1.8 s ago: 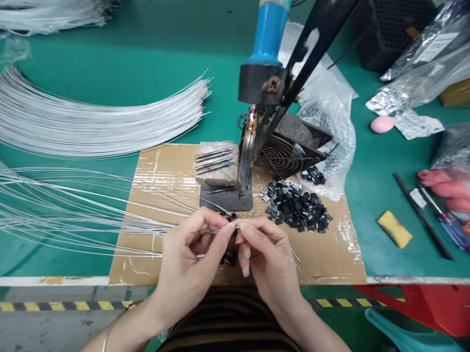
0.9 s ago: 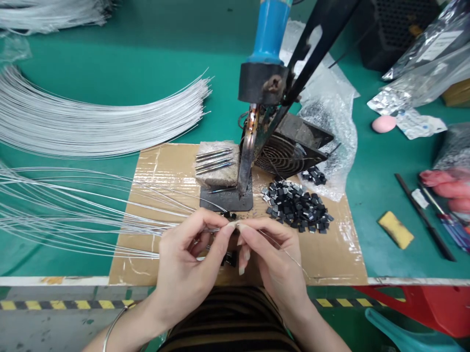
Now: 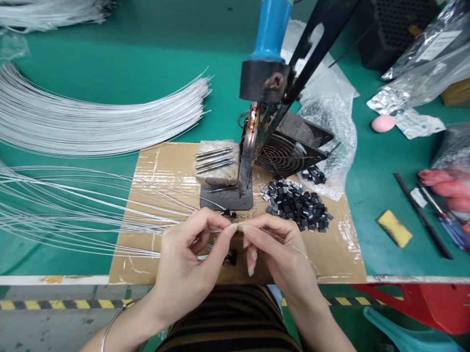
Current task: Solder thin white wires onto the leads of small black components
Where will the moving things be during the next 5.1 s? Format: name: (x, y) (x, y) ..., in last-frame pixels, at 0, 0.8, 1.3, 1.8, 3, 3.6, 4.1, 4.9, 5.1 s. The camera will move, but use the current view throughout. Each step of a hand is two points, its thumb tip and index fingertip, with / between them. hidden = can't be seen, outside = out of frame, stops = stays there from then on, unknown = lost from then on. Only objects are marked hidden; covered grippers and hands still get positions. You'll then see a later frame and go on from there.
pair of thin white wires: (121, 209) (123, 212) (127, 212) (133, 210) (133, 200) (136, 198) (135, 197) (137, 190) (137, 189)
small black component: hidden hidden hidden (261, 228) (240, 221) (241, 223) (245, 214) (245, 201) (243, 199)
thin silver solder wire: (289, 245) (284, 249) (283, 251) (299, 267) (289, 248) (288, 248) (275, 219) (279, 233) (278, 236)
left hand: (229, 229)/(229, 236) (228, 227)/(228, 235) (227, 227)/(228, 232) (222, 220)/(224, 223) (232, 225)/(233, 230) (234, 223)/(240, 229) (235, 215)/(235, 221) (235, 203)/(232, 208) (235, 200)/(232, 204)
right hand: (245, 228)/(241, 234) (245, 226)/(237, 227) (250, 222)/(240, 225) (265, 229)/(264, 224) (248, 220)/(241, 213) (246, 220)/(237, 212) (277, 221)/(270, 189) (262, 213)/(265, 222) (255, 213)/(262, 222)

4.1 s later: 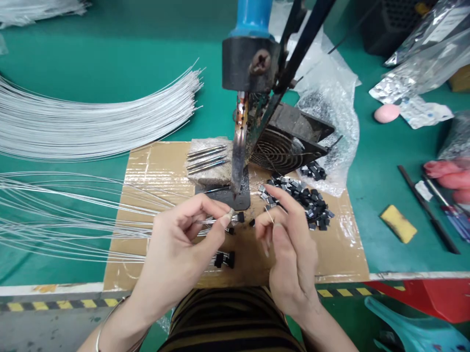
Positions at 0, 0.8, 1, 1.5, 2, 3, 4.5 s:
pair of thin white wires: (117, 205) (119, 197) (119, 196) (119, 196) (118, 196) (113, 196) (108, 198)
small black component: (240, 217) (240, 203) stops
thin silver solder wire: (272, 221) (276, 238) (275, 241) (274, 240) (275, 241) (270, 245) (267, 248)
left hand: (230, 218)/(229, 225) (229, 205)/(226, 210) (229, 202)/(226, 207) (230, 200)/(228, 204) (228, 199)/(226, 203) (229, 199)/(227, 205) (229, 202)/(227, 208)
right hand: (274, 223)/(266, 189) (258, 215)/(262, 225) (251, 216)/(257, 226) (252, 214)/(257, 226) (250, 215)/(257, 227) (248, 220)/(254, 228) (245, 221)/(248, 227)

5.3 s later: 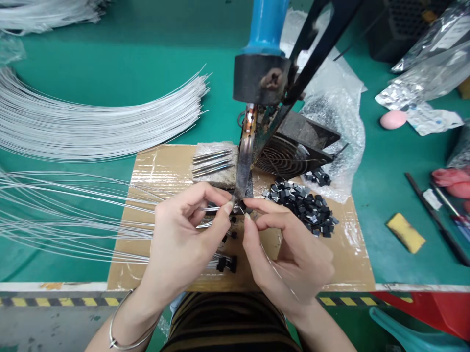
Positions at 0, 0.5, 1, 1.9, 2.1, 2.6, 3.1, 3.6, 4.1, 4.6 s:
pair of thin white wires: (117, 200) (118, 200) (117, 200) (112, 200) (109, 201) (108, 201) (108, 200) (106, 201) (106, 200) (101, 205)
small black component: (241, 206) (241, 206) (241, 205) (241, 207) (240, 208) (240, 208) (241, 207) (241, 208) (240, 209) (219, 209)
thin silver solder wire: (269, 257) (268, 256) (268, 256) (268, 258) (268, 260) (267, 259) (268, 259) (268, 259) (282, 246) hidden
left hand: (232, 208)/(231, 212) (233, 206)/(231, 210) (234, 206)/(232, 210) (233, 207)/(233, 212) (232, 208)/(233, 213) (232, 208)/(233, 213) (232, 208)/(233, 214) (231, 208)/(233, 215) (229, 210)/(230, 216) (203, 225)/(209, 227)
right hand: (248, 225)/(249, 231) (251, 221)/(249, 229) (250, 221)/(249, 230) (249, 223)/(249, 231) (249, 222)/(247, 230) (249, 222)/(248, 230) (249, 220)/(248, 228) (249, 221)/(246, 226) (266, 218)/(271, 219) (372, 225)/(315, 216)

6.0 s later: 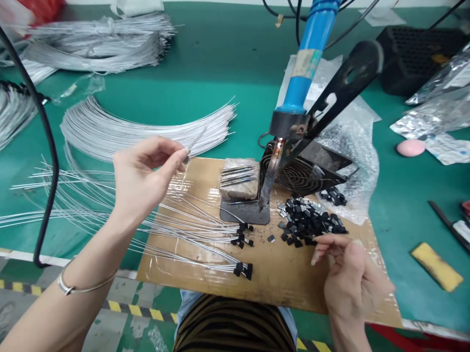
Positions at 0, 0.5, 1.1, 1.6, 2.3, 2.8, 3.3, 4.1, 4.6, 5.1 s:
thin silver solder wire: hidden hidden (301, 273) (290, 273) (303, 264) (298, 264) (301, 261) (303, 261) (306, 261) (307, 264)
pair of thin white wires: (112, 166) (116, 177) (128, 200) (153, 210) (167, 206) stops
left hand: (187, 153)/(186, 157) (197, 156)/(197, 160) (212, 228)/(203, 240) (229, 239)/(229, 245) (252, 237)/(245, 249) (251, 238)/(248, 247) stops

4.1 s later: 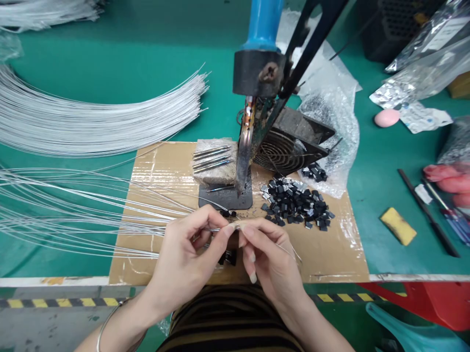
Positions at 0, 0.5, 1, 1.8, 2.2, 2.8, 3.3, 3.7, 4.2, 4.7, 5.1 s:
thin silver solder wire: (283, 245) (286, 246) (287, 248) (291, 244) (291, 245) (283, 249) (286, 247) (288, 243) (288, 243) (305, 247) (305, 254)
pair of thin white wires: (117, 207) (120, 207) (120, 208) (122, 208) (122, 207) (122, 212) (123, 214) (123, 214) (125, 211) (127, 209) (131, 206)
left hand: (231, 227)/(229, 239) (231, 226)/(231, 238) (231, 228)/(230, 240) (233, 225)/(233, 235) (233, 226)/(234, 235) (234, 224)/(234, 234) (234, 227)/(237, 235) (233, 229)/(235, 240) (234, 226)/(236, 233) (231, 224)/(232, 227) (231, 221)/(231, 224)
right hand: (244, 225)/(239, 233) (245, 224)/(239, 231) (246, 223)/(243, 233) (250, 222)/(244, 238) (250, 221)/(245, 237) (250, 227)/(241, 226) (250, 228)/(246, 231) (249, 227)/(247, 236) (253, 224)/(248, 228) (304, 211)/(264, 219) (269, 224)/(262, 217)

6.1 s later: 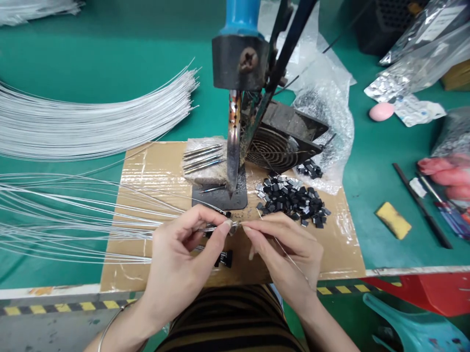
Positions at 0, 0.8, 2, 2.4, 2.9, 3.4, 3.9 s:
thin silver solder wire: (289, 257) (296, 251) (285, 251) (267, 231) (278, 248) (271, 235) (271, 236)
pair of thin white wires: (114, 213) (113, 213) (118, 210) (117, 207) (117, 201) (113, 197) (112, 197)
small black component: (235, 226) (234, 228) (239, 228) (242, 216) (237, 205) (234, 199) (234, 198)
left hand: (226, 226)/(225, 230) (226, 226)/(226, 232) (234, 227)/(235, 237) (233, 217)/(232, 225) (228, 208)/(228, 214) (224, 199)/(223, 204) (225, 198)/(223, 203)
right hand: (247, 232)/(243, 226) (255, 224)/(251, 221) (247, 223)/(239, 220) (270, 224)/(260, 211) (253, 224)/(258, 237) (248, 213)/(256, 229) (249, 212)/(254, 227)

